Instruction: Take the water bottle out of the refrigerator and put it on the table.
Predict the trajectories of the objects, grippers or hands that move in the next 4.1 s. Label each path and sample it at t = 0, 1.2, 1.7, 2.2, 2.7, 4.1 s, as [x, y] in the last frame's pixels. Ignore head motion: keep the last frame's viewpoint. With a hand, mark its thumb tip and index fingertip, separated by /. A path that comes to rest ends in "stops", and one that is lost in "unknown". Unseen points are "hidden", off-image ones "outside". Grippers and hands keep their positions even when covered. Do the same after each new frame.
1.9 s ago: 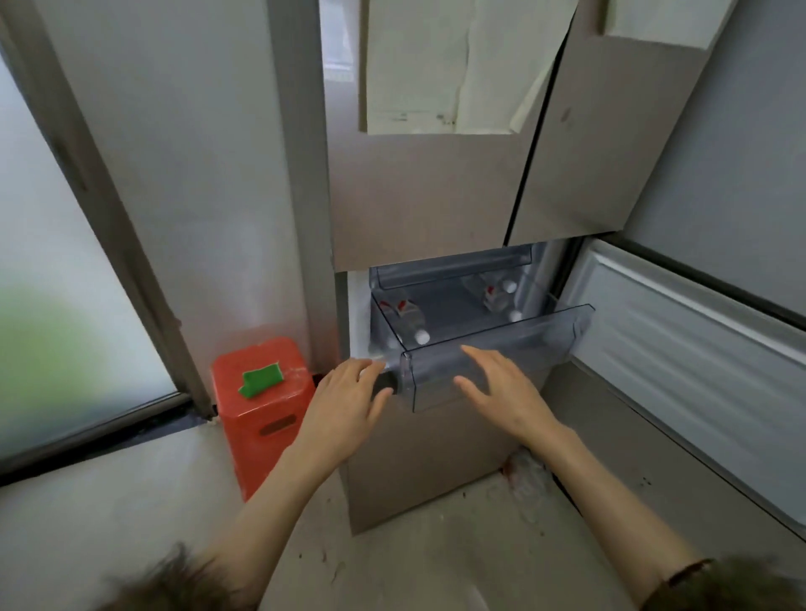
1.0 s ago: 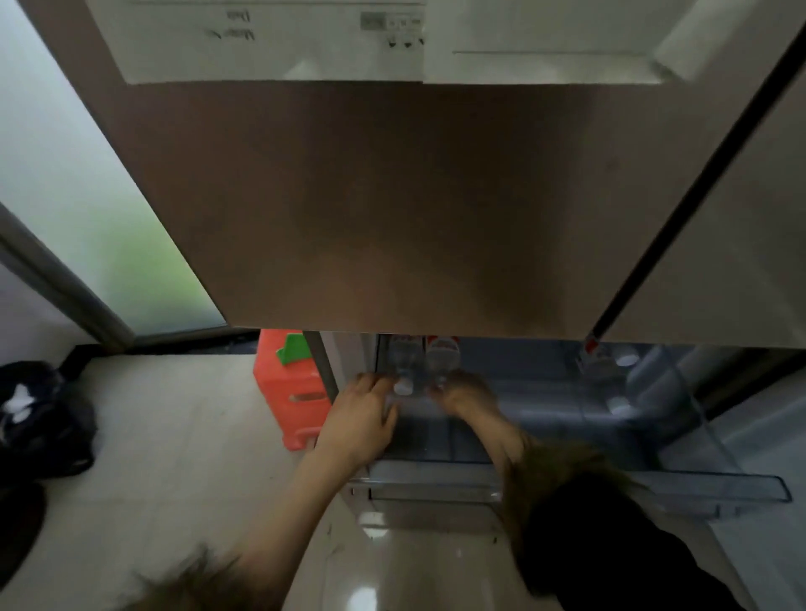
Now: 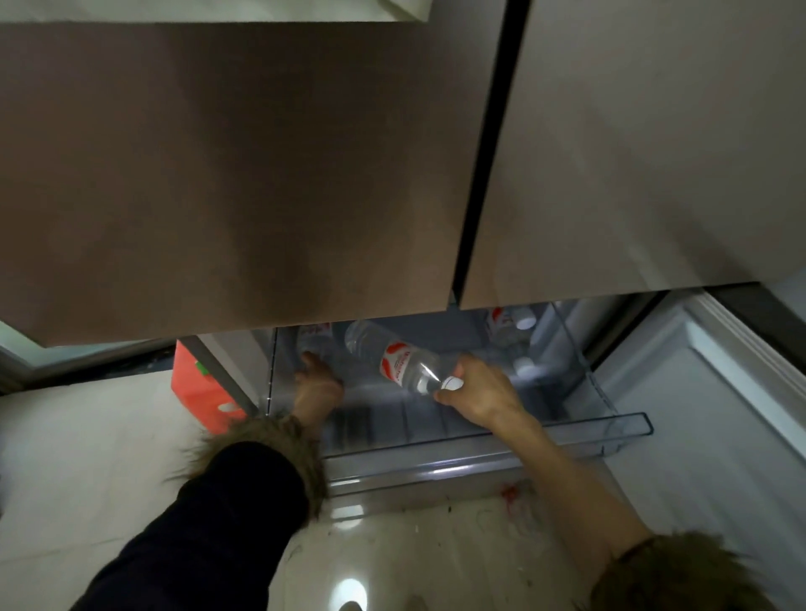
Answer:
clear water bottle with red label: [315, 343] [312, 379] [315, 380] [304, 397] outside hidden
clear water bottle with red label: [398, 359] [400, 380] [402, 379] [399, 384] [246, 501] hidden
left hand: [336, 383]/[303, 356] [298, 348]/[280, 314] [328, 393]/[292, 319] [324, 408]/[290, 354] outside unknown
right hand: [434, 390]/[453, 375] [383, 356]/[402, 327] [389, 399]/[395, 352] [385, 413]/[395, 361] [165, 607]/[187, 466] unknown

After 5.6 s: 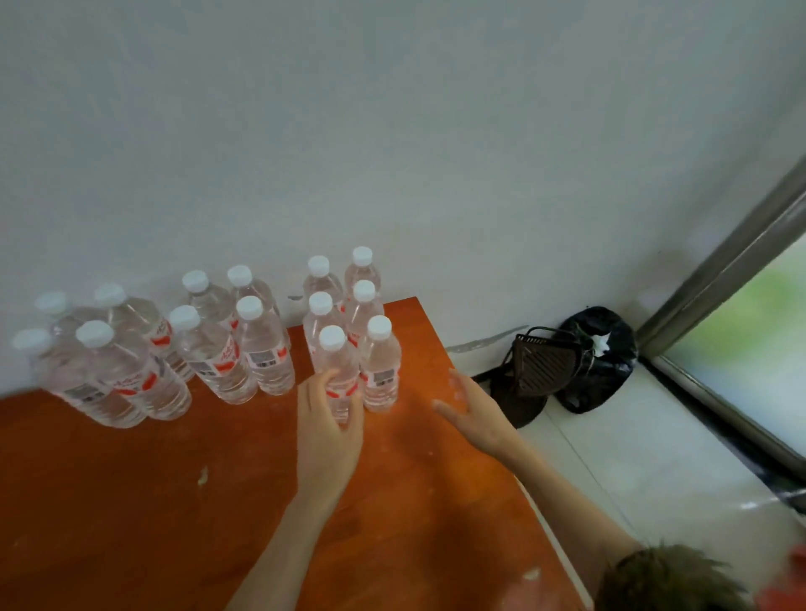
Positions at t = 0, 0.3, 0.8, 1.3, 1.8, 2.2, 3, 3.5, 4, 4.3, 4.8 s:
left hand: [360, 389]/[342, 366] [610, 533]/[599, 498] unknown
right hand: [428, 399]/[448, 363] [710, 579]/[720, 519] unknown

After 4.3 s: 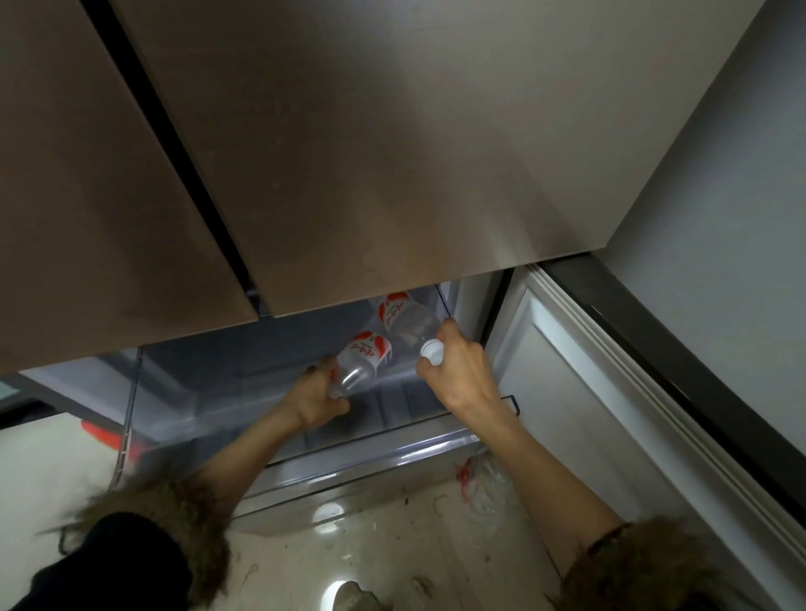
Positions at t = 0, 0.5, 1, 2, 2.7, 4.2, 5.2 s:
clear water bottle with red label: [363, 357] [355, 411] [285, 414] [298, 421] outside hidden hidden
clear water bottle with red label: [408, 320] [398, 361] [403, 380] [398, 380] [284, 506] hidden hidden
left hand: [345, 399]/[339, 367] [315, 408]/[313, 387] [281, 358]/[276, 338] [324, 427]/[291, 368] [4, 601]/outside unknown
right hand: [420, 355]/[436, 334] [397, 348]/[412, 322] [392, 341]/[409, 325] [381, 397]/[401, 338] [250, 507]/[294, 346] unknown

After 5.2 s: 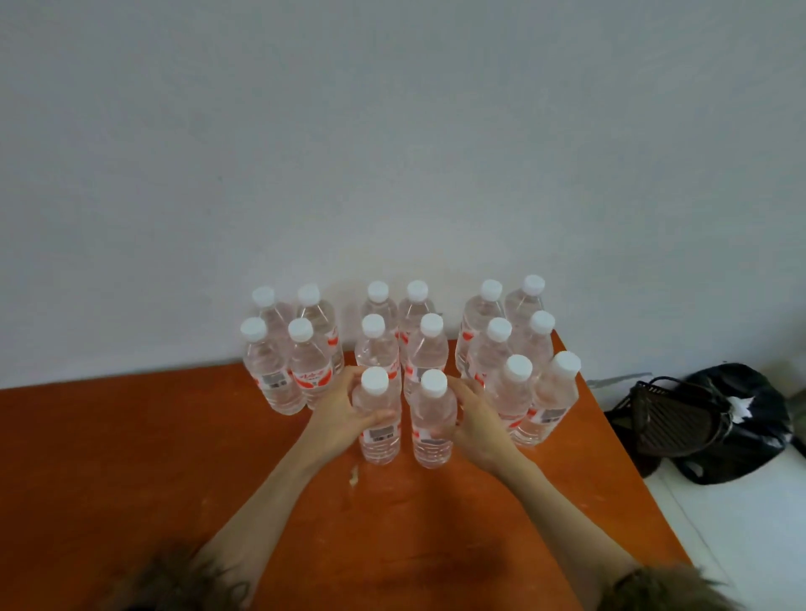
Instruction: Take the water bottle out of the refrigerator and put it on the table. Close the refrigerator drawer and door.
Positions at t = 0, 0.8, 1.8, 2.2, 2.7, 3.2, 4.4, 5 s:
clear water bottle with red label: [432, 420] [425, 437] hidden hidden hidden hidden hidden hidden
left hand: [401, 414]/[380, 370] [414, 481]/[423, 448] unknown
right hand: [433, 427]/[437, 373] [483, 501]/[513, 452] unknown

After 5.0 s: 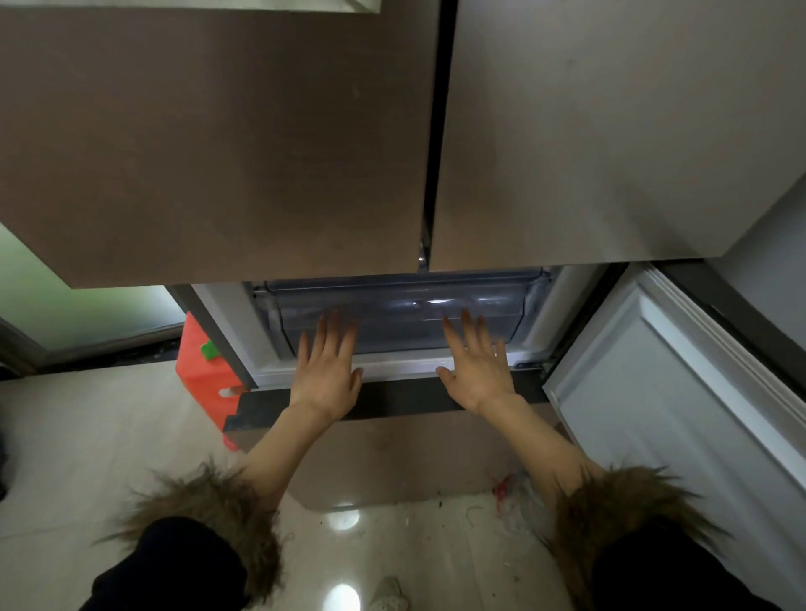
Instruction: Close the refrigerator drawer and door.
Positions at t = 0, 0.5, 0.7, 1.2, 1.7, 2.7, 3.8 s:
clear plastic refrigerator drawer: [401, 315] [406, 337] [406, 337] [406, 337] [406, 337] hidden hidden
refrigerator door with white lining: [686, 416] [686, 416] [686, 416] outside hidden [364, 494] [397, 365]
left hand: [362, 362]/[351, 313] [495, 519]/[494, 451] outside unknown
right hand: [438, 362]/[447, 313] [659, 543]/[673, 459] outside unknown

